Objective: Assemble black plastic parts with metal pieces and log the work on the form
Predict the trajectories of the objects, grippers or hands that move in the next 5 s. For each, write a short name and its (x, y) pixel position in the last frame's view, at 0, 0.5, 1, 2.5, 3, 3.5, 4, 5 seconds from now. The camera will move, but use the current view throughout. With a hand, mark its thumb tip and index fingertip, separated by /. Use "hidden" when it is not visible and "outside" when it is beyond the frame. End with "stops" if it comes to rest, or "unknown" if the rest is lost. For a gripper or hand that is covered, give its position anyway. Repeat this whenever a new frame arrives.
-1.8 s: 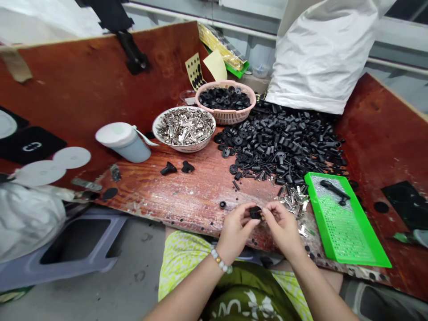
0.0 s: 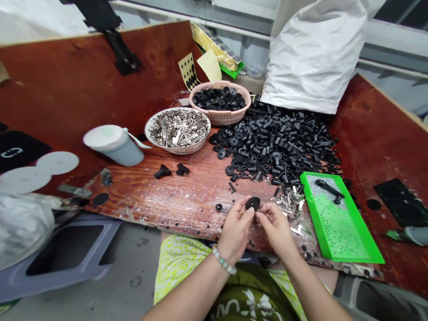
black plastic disc: (253, 204) (255, 211) (254, 216) (256, 215) (258, 217) (261, 215) (250, 196) (252, 201)
black plastic tube: (219, 207) (219, 207) (219, 207) (219, 207) (219, 207) (222, 206) (226, 205) (236, 209)
thin metal strip: (264, 210) (269, 210) (262, 215) (264, 217) (266, 217) (269, 217) (244, 197) (246, 204)
left hand: (255, 210)/(251, 199) (254, 219)/(252, 204) (254, 225)/(255, 210) (256, 223)/(258, 208) (261, 227)/(262, 210) (232, 222)/(230, 205) (228, 210)/(229, 203) (238, 214)/(238, 198)
right hand: (257, 213)/(261, 215) (275, 211)/(272, 209) (271, 217)/(268, 217) (262, 219)/(260, 218) (263, 220)/(260, 219) (266, 217)/(263, 217) (252, 191)/(252, 198) (256, 198)/(255, 201)

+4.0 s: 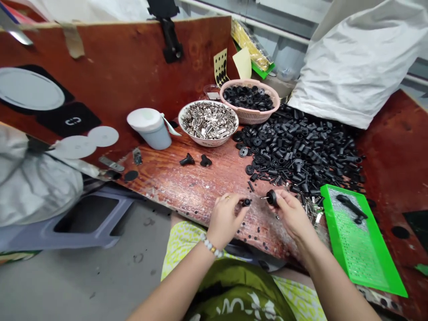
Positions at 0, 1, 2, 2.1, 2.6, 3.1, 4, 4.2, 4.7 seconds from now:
black plastic disc: (272, 198) (274, 203) (269, 207) (269, 208) (265, 208) (264, 208) (265, 211) (265, 212) (263, 216)
black plastic tube: (246, 202) (256, 207) (253, 209) (252, 209) (255, 210) (256, 209) (258, 213) stops
thin metal strip: (264, 198) (267, 204) (263, 208) (263, 208) hidden hidden hidden hidden hidden
left hand: (247, 207)/(249, 201) (257, 213)/(259, 197) (254, 213)/(259, 206) (255, 214)/(259, 207) (256, 215)/(259, 208) (257, 214)/(262, 206) (256, 216)/(261, 212) (260, 218)/(263, 214) (256, 215)/(258, 216)
right hand: (275, 193)/(272, 200) (278, 201)/(276, 204) (275, 207)/(274, 210) (274, 208)/(274, 211) (271, 208)/(270, 211) (269, 213)/(266, 199) (268, 215)/(262, 207) (270, 216)/(262, 206) (267, 222)/(259, 210)

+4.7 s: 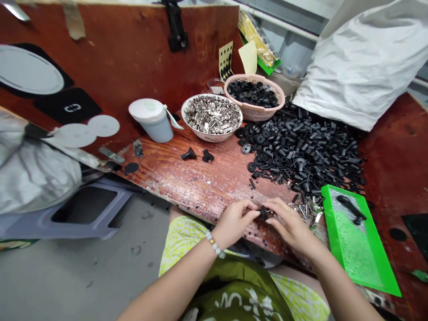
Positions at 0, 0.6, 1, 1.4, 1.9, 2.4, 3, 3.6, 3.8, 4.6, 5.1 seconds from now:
left hand: (257, 212)/(259, 213) (256, 214)/(262, 208) (256, 214)/(262, 210) (256, 211)/(259, 208) (258, 211)/(258, 208) (261, 218)/(265, 209) (259, 217)/(263, 209) (258, 218)/(263, 211) (258, 218)/(262, 210) (260, 219)/(259, 202) (261, 221)/(261, 205)

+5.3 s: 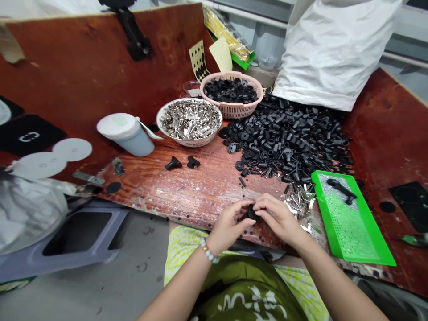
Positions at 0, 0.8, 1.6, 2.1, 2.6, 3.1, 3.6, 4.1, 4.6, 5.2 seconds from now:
left hand: (254, 221)/(255, 205) (253, 223)/(253, 210) (246, 210)/(252, 199) (249, 220)/(249, 203) (250, 214)/(249, 207) (249, 212)/(248, 205) stops
right hand: (258, 212)/(253, 213) (258, 216)/(253, 219) (254, 212)/(249, 212) (263, 208)/(262, 209) (261, 207)/(261, 207) (263, 210)/(260, 209) (262, 209)/(260, 209) (260, 212)/(258, 207) (260, 216)/(252, 199) (255, 217)/(249, 199)

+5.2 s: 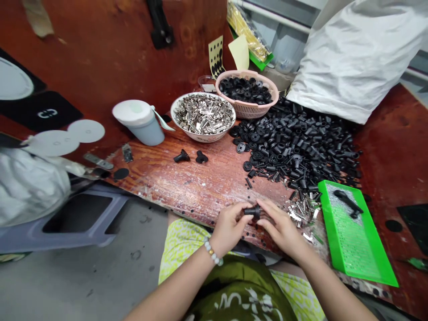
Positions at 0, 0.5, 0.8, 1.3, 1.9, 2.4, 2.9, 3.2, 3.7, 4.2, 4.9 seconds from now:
black plastic disc: (257, 211) (259, 213) (257, 210) (258, 210) (259, 213) (260, 212) (257, 210) (249, 204) (191, 173) stops
black plastic tube: (250, 211) (252, 212) (250, 210) (251, 210) (251, 211) (252, 210) (249, 209) (242, 205) (188, 177) stops
left hand: (251, 215)/(255, 210) (252, 216)/(255, 211) (252, 214)/(255, 209) (252, 214)/(254, 209) (252, 216)/(257, 213) (253, 214)/(257, 212) (253, 213)/(257, 211) (240, 208)/(241, 203) (219, 188)/(219, 179) (217, 189)/(217, 183) (216, 193)/(215, 181)
right hand: (260, 220)/(255, 201) (262, 205)/(262, 222) (259, 220)/(257, 201) (258, 214)/(257, 203) (258, 220)/(254, 207) (259, 220)/(256, 202) (258, 217)/(253, 202) (257, 205)/(253, 192) (298, 198)/(296, 188) (281, 188)/(275, 185) (252, 194)/(250, 189)

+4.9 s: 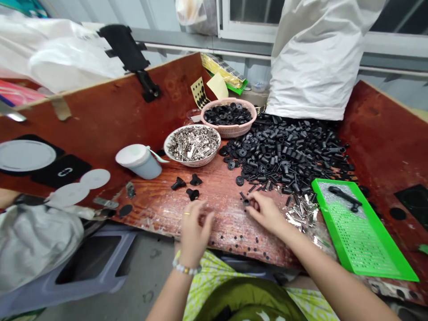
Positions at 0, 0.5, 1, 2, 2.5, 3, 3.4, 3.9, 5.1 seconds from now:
small black plastic peg: (247, 204) (240, 198) (250, 221) (240, 226) (239, 224) (239, 224) (240, 225) (241, 224) (237, 223)
left hand: (212, 213)/(209, 201) (234, 229)/(235, 215) (234, 228)/(239, 223) (236, 231)/(240, 224) (236, 230)/(240, 223) (234, 231)/(239, 223) (234, 230)/(240, 223) stops
right hand: (248, 207)/(245, 203) (245, 200)/(245, 200) (257, 222)/(248, 219) (243, 230)/(238, 228) (243, 226)/(235, 224) (242, 227)/(239, 229) (245, 227)/(240, 228) (247, 228)/(242, 227) (245, 237)/(237, 224)

